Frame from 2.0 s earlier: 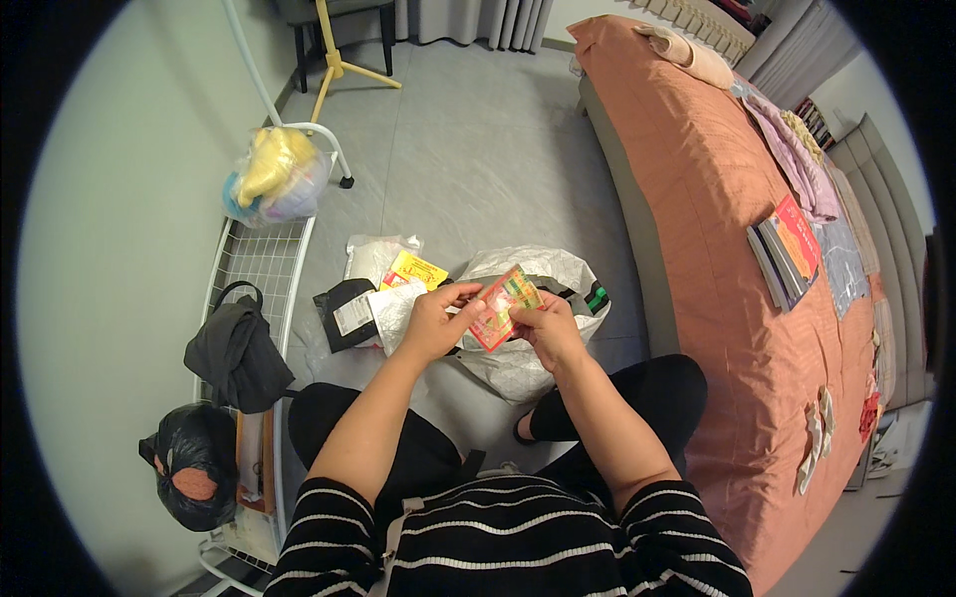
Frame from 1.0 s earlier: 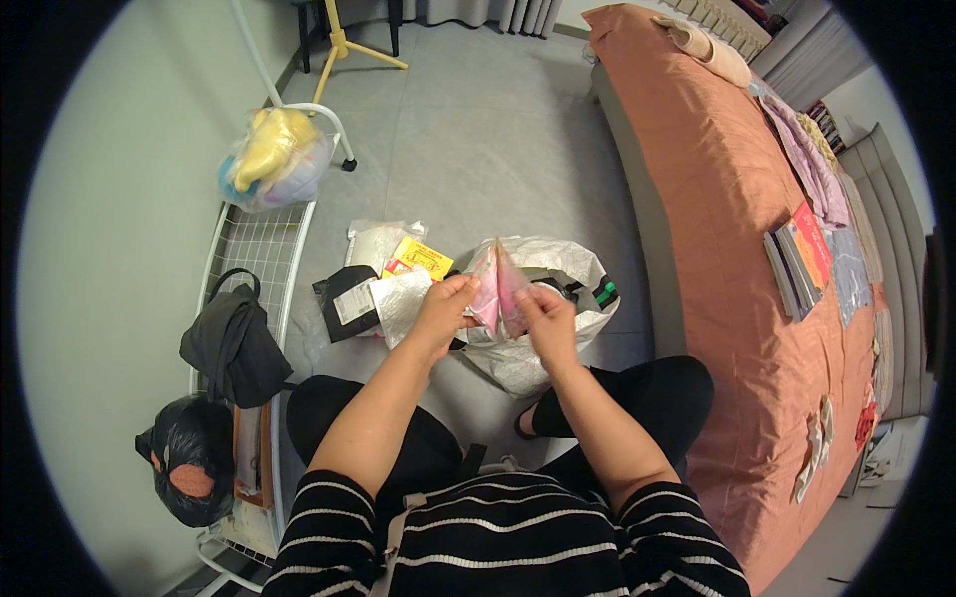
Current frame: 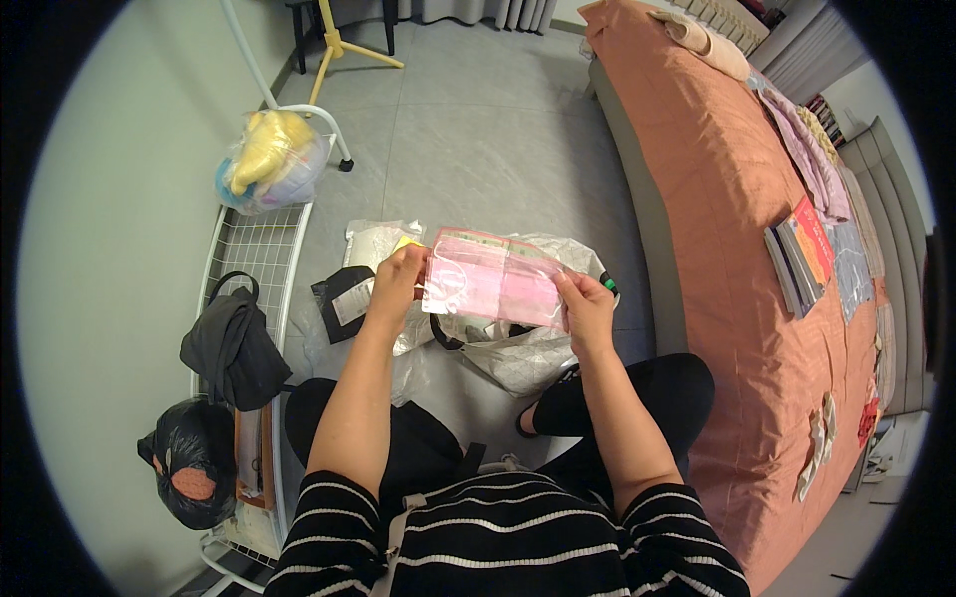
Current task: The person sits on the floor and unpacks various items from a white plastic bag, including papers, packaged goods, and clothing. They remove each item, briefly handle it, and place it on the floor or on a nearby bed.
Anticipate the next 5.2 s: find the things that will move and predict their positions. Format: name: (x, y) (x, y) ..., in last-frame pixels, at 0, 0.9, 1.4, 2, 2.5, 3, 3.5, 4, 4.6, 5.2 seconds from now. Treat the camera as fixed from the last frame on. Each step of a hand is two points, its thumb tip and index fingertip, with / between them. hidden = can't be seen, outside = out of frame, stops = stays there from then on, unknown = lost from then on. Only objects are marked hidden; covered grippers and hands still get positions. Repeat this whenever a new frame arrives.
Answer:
pink face mask in clear printed wrapper: (496, 279) (420, 276) (457, 261) (457, 261) (457, 261) (457, 261) hidden hidden hidden hidden
white woven bag with black and green handles: (530, 328) (527, 304) (541, 283) (534, 285) (538, 281) (540, 284) (539, 286) (544, 294) stops
folded white paper: hidden hidden (495, 278) (495, 278) (495, 278) (494, 286) (547, 228) (568, 301) (558, 314) (571, 309)
black plastic parcel with white label: hidden (540, 307) (555, 298) (527, 271) (558, 264) (539, 260) stops
left hand: (423, 245)/(435, 260) (443, 283)/(423, 275) (461, 291)/(457, 280) (478, 302)/(472, 282) (477, 304)/(475, 285) (477, 307)/(474, 289) (473, 282)/(461, 266) (516, 298)/(520, 294) (528, 328)/(519, 270) (530, 329)/(523, 278)
right hand: (556, 276)/(551, 277) (488, 359)/(490, 349) (538, 312)/(540, 299) (512, 319)/(526, 316) (548, 302)/(556, 301) (504, 333)/(504, 331) (559, 271)/(564, 268) (565, 333)/(563, 308) (566, 318)/(572, 288) (544, 349)/(578, 274)

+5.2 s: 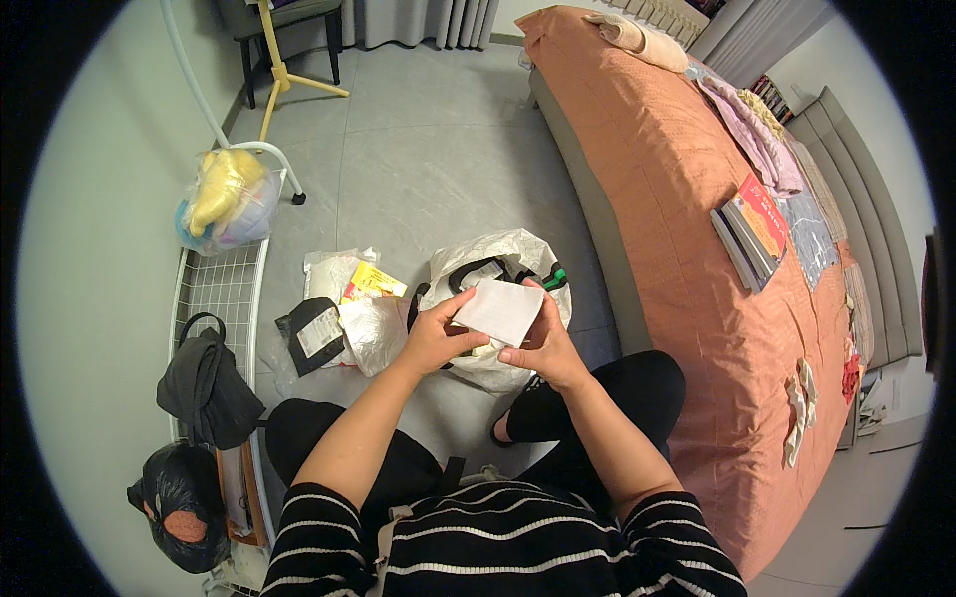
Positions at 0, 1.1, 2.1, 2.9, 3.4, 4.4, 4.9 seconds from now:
folded white paper: (499, 312) (494, 316) (496, 320) (448, 323) (467, 340) (462, 292) (473, 274)
cream cloth: (472, 314) (472, 314) (472, 314) (472, 314) (472, 314) (472, 314) (461, 270)
left hand: (485, 339)/(474, 292) (484, 339)/(473, 294) (474, 321)/(472, 302) (440, 288)/(438, 315) (463, 314)/(473, 310) (433, 309)/(429, 302) (448, 319)/(447, 317)
right hand: (500, 357)/(525, 281) (495, 348)/(525, 286) (499, 345)/(526, 289) (491, 333)/(481, 320) (490, 329)/(482, 333) (481, 327)/(487, 322) (441, 309)/(434, 311)

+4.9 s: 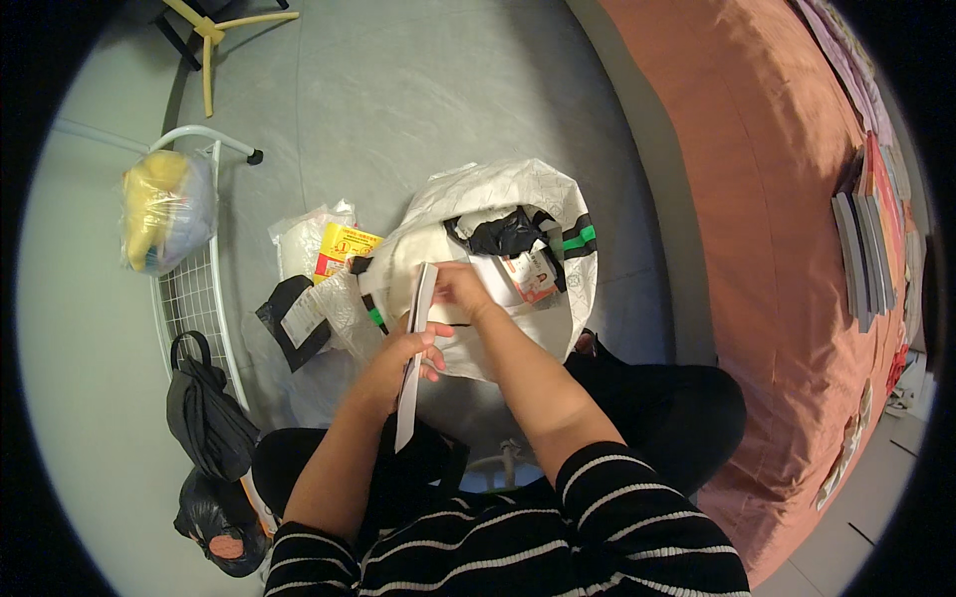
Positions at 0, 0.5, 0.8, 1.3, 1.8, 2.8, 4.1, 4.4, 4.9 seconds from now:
folded white paper: (415, 352) (417, 352) (414, 353) (411, 353) (412, 350) (452, 341) (424, 305) (470, 357) (502, 329)
folded white paper sheet: (493, 279) hidden hidden hidden (519, 253) (506, 360) (417, 350) (490, 355) (514, 335)
cream cloth: (441, 254) (461, 268) (460, 263) (456, 283) stops
left hand: (427, 333)/(435, 308) (430, 334)/(437, 315) (428, 333)/(434, 313) (428, 330)/(435, 315) (420, 321)/(434, 309) (436, 312)/(436, 291) (436, 325)/(458, 311) (481, 364)/(486, 346) (494, 384)/(494, 379)
right hand: (441, 270)/(433, 270) (493, 283)/(506, 258) (495, 290)/(512, 257) (494, 276)/(508, 256) (524, 258)/(532, 254) (511, 361)/(509, 329) (439, 395)/(439, 341) (513, 290)/(500, 288) (568, 246)/(538, 262)

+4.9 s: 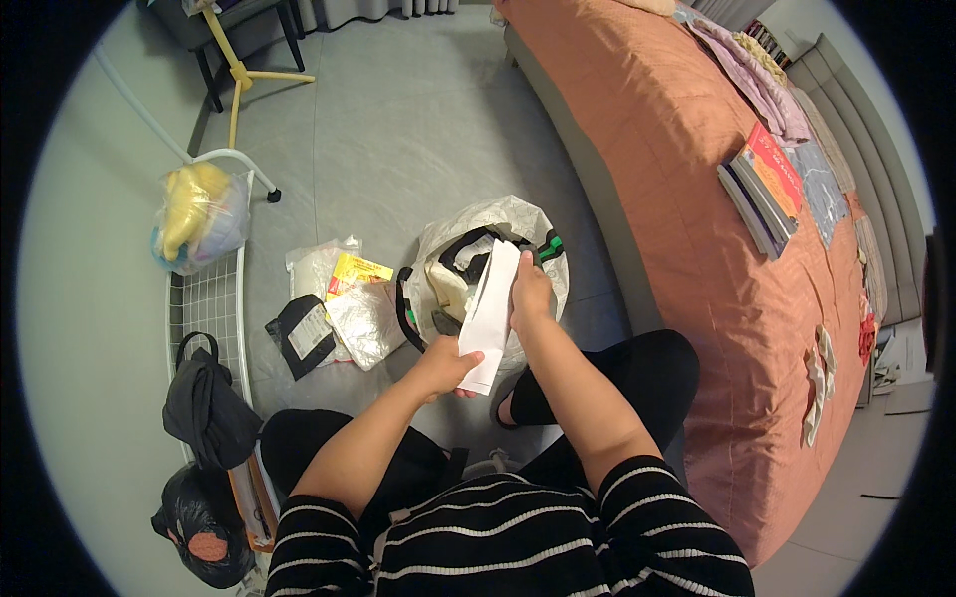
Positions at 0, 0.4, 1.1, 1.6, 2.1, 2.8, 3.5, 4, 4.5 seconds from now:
folded white paper: (485, 316) (481, 298) (501, 289) (563, 310) (560, 320) (646, 304) (754, 291) (787, 278) (782, 265)
folded white paper sheet: (496, 304) (492, 290) (541, 289) (607, 308) (621, 321) (689, 326) (774, 324) (809, 299) (803, 290)
stack of books with red cover on top: (763, 188) (763, 188) (763, 188) (763, 188) (763, 188) (763, 188) (763, 188) (769, 176) (757, 168)
left hand: (483, 355)/(482, 358) (484, 347)/(471, 349) (516, 328)/(510, 302) (543, 304)/(559, 308) (577, 311)/(573, 295) (664, 307)/(655, 289) (774, 280)/(760, 234) (772, 238)/(765, 188) (760, 222)/(779, 195)
right hand: (530, 252)/(509, 268) (510, 272)/(493, 288) (582, 261)/(518, 260) (582, 337)/(587, 318) (607, 361)/(596, 335) (695, 314)/(674, 294) (775, 306)/(766, 294) (810, 291)/(805, 291) (806, 283)/(799, 284)

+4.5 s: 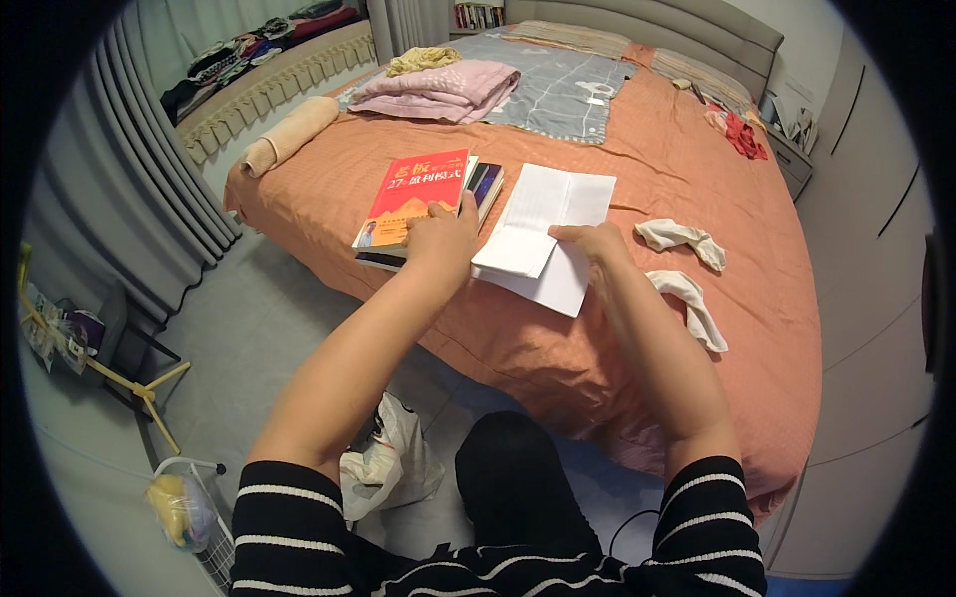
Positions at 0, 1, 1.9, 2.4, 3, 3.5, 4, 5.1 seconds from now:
white woven bag with black and green handles: (388, 460) (388, 460) (388, 460) (388, 460) (388, 460) (353, 462) (342, 463) (346, 467)
folded white paper sheet: (565, 236) (491, 175) (506, 187) hidden hidden hidden hidden hidden
black plastic parcel with white label: hidden hidden hidden hidden (308, 452) (381, 427) (352, 436) (347, 450)
left hand: (454, 243)/(450, 200) (438, 197)/(446, 166) (449, 246)/(455, 225) (450, 244)/(458, 217) (425, 471)/(395, 441) (398, 522)/(400, 522) (393, 522)/(393, 520) (392, 527)/(395, 528)
right hand: (554, 231)/(561, 232) (446, 184)/(447, 184) (501, 197)/(500, 199) (492, 180)/(496, 184) (322, 399)/(310, 394) (399, 447)/(406, 428) (364, 447)/(375, 436) (353, 484)/(344, 473)

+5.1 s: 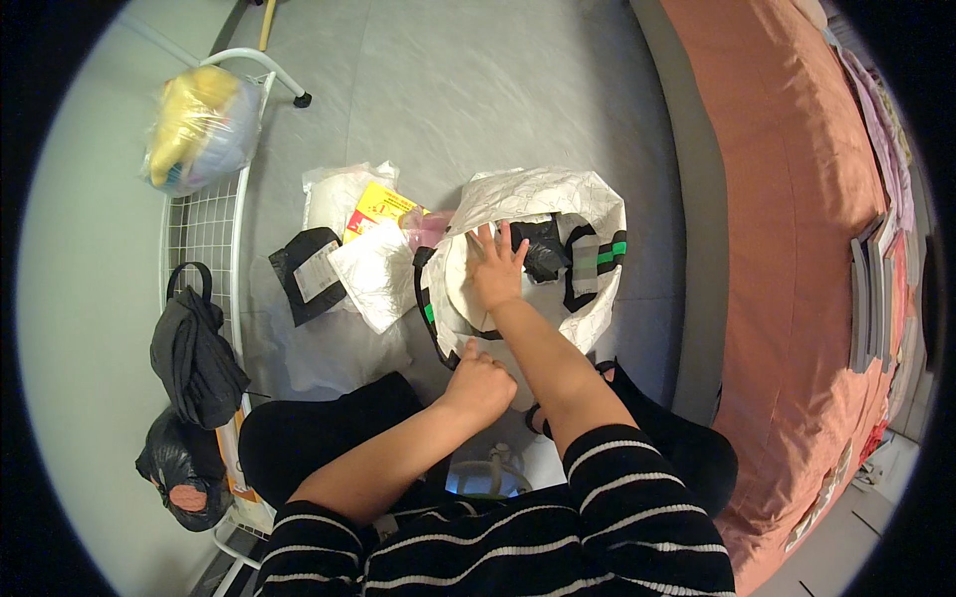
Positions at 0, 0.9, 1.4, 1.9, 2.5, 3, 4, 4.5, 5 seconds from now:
white woven bag with black and green handles: (520, 276) (523, 305) (608, 546) (608, 546) (608, 546) (537, 302) (528, 293) stops
cream cloth: (468, 284) (621, 335) (711, 564) (735, 528) (861, 415) stops
gray socks: (507, 327) (507, 327) (507, 327) (507, 327) (507, 327) (507, 327) (541, 258) (468, 248) (356, 254)
left hand: (493, 387)/(491, 385) (543, 375)/(522, 328) (640, 452)/(658, 372) (698, 444)/(694, 399) (689, 444)/(695, 392) (507, 380)/(504, 356) (491, 401)/(486, 396) (446, 270)/(460, 260) (340, 255)/(335, 255)
right hand: (472, 272)/(474, 248) (666, 269)/(681, 275) (812, 425)/(800, 372) (778, 461)/(801, 431) (836, 391)/(847, 384) (549, 340)/(548, 329) (568, 276)/(566, 248) (480, 265)/(466, 233) (543, 257)/(557, 245)

